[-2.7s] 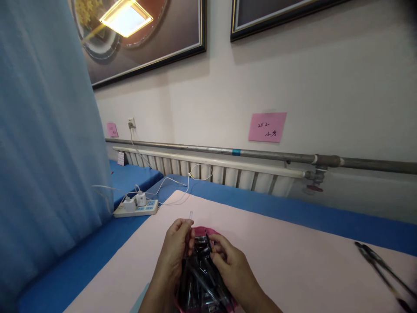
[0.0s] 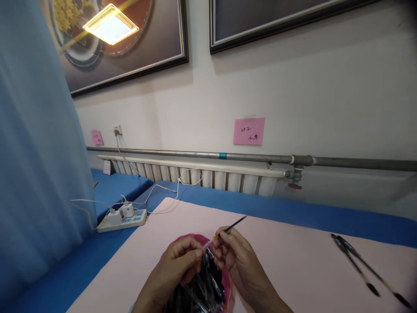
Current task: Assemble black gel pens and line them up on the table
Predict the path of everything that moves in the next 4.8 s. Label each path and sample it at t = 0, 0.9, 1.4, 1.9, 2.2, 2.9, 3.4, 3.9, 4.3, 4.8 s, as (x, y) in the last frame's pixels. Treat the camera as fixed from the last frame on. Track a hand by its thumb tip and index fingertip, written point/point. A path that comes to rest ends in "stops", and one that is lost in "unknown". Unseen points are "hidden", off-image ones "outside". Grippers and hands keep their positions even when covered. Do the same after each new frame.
clear pen barrel: (201, 252) (194, 247) (179, 241) (180, 240) (181, 241) (181, 242) (182, 242) (185, 242) (185, 242) (199, 252)
black ink refill: (230, 227) (200, 238) hidden hidden hidden hidden hidden hidden hidden hidden
left hand: (203, 248)/(202, 256) (198, 241)/(196, 251) (184, 230)/(184, 238) (185, 231)/(185, 239) (185, 231)/(185, 240) (186, 231)/(185, 238) (186, 231)/(184, 241) (188, 232)/(188, 242) (188, 231)/(188, 242) (201, 247)/(200, 254)
right hand: (220, 230)/(220, 237) (214, 235)/(210, 235) (220, 275)/(222, 290) (215, 267)/(198, 270) (217, 270)/(206, 279) (214, 281)/(216, 292) (210, 281)/(213, 291) (207, 282)/(208, 291) (208, 275)/(206, 286) (215, 235)/(216, 238)

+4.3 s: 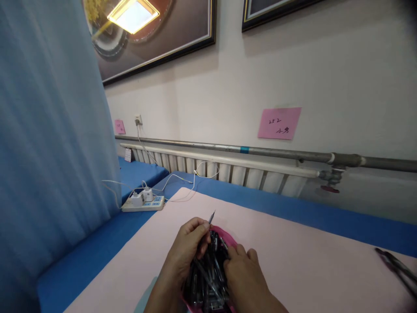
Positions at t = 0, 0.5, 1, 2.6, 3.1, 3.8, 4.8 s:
clear pen barrel: (206, 231) (221, 243) (226, 248) (229, 245) (231, 243) stops
left hand: (209, 222)/(208, 232) (223, 238)/(222, 245) (227, 245)/(224, 252) (230, 239)/(230, 249) unknown
right hand: (226, 266)/(223, 276) (241, 229)/(240, 233) (240, 238)/(239, 237) (238, 237)/(229, 231) (238, 231)/(229, 226) stops

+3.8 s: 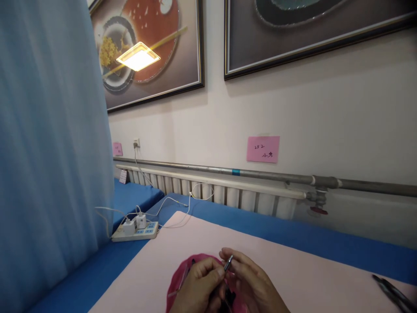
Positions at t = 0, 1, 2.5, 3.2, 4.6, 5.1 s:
clear pen barrel: (223, 272) (225, 272) (172, 255) (191, 255) (223, 276) (226, 277)
silver pen tip cone: (231, 258) (232, 259) (171, 229) (194, 232) (230, 262) hidden
left hand: (224, 264)/(222, 278) (226, 264)/(222, 278) (177, 232)/(177, 232) (192, 241)/(196, 243) (225, 272)/(224, 280) (227, 273)/(227, 276)
right hand: (230, 258)/(224, 253) (232, 258)/(225, 254) (235, 267)/(231, 270) (230, 302)/(210, 290) (250, 246)/(251, 239) (241, 253)/(244, 242)

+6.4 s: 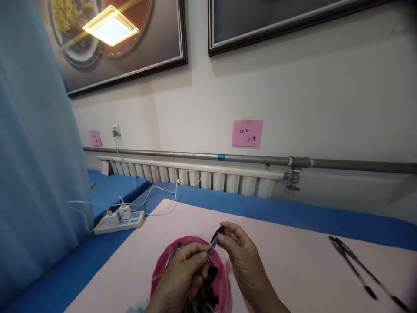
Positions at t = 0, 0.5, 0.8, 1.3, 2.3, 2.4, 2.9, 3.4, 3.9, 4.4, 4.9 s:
clear pen barrel: (207, 255) (203, 251) (199, 251) (183, 239) (182, 239) (184, 238) (200, 248) (204, 252) (207, 255) (207, 252) (205, 247)
silver pen tip cone: hidden (214, 234) (211, 230) (188, 216) (187, 218) (188, 218) (208, 235) (212, 242) (212, 239) (211, 236) (211, 233)
clear pen cap with black clip: (217, 236) (237, 225) (226, 237) (216, 256) hidden hidden hidden hidden hidden hidden hidden
black rubber grip sleeve: hidden hidden hidden hidden hidden hidden (220, 231) (220, 237) (216, 239) (216, 232) (237, 222)
left hand: (209, 248)/(208, 255) (204, 247)/(202, 254) (200, 242)/(204, 244) (185, 232)/(187, 228) (184, 230)/(189, 231) (186, 232)/(191, 233) (201, 245)/(203, 254) (205, 249)/(207, 256) (208, 250)/(209, 257) (209, 244)/(210, 256) (206, 242)/(206, 253)
right hand: (219, 233)/(221, 224) (240, 221)/(244, 216) (227, 232)/(226, 225) (215, 246)/(211, 242) (210, 271)/(208, 278) (211, 270)/(208, 277) (224, 230)/(217, 229) (226, 234)/(216, 233) (219, 232)/(215, 233) (213, 233)/(214, 243) (230, 223)/(231, 230)

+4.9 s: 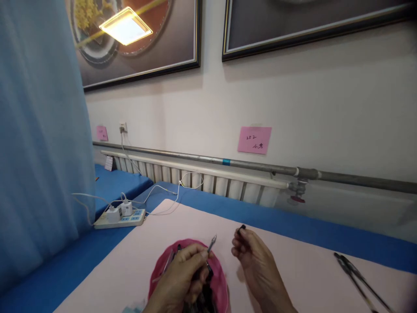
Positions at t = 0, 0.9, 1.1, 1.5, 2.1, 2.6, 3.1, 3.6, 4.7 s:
clear pen barrel: (208, 252) (217, 264) (220, 264) outside outside outside outside outside (296, 312)
silver pen tip cone: (214, 238) (222, 251) hidden hidden hidden hidden outside outside hidden
black rubber grip sleeve: (242, 229) hidden hidden hidden hidden hidden hidden hidden outside
left hand: (209, 247)/(208, 258) (220, 262)/(224, 272) (223, 264)/(228, 273) outside outside outside outside outside outside
right hand: (235, 229)/(235, 237) (219, 238)/(223, 250) (225, 242)/(231, 259) (310, 293)/(296, 296) outside outside outside outside outside/(314, 304)

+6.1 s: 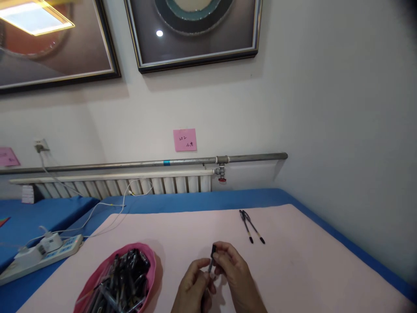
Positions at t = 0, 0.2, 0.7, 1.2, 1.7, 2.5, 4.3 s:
clear pen barrel: (210, 270) (208, 269) (206, 273) (204, 278) (191, 268) (203, 278) (203, 272)
black rubber grip sleeve: (214, 250) (212, 254) (209, 260) (207, 264) (195, 252) (209, 264) (207, 263)
left hand: (210, 265)/(211, 260) (208, 264)/(205, 249) (208, 264)/(210, 255) (205, 263)/(206, 262) (194, 251)/(199, 254) (208, 264)/(212, 270) (207, 260)/(212, 269)
right hand: (215, 252)/(214, 247) (212, 256)/(210, 253) (210, 250)/(208, 259) (207, 255)/(207, 263) (220, 278)/(210, 284) (215, 248)/(212, 243) (207, 253)/(206, 259)

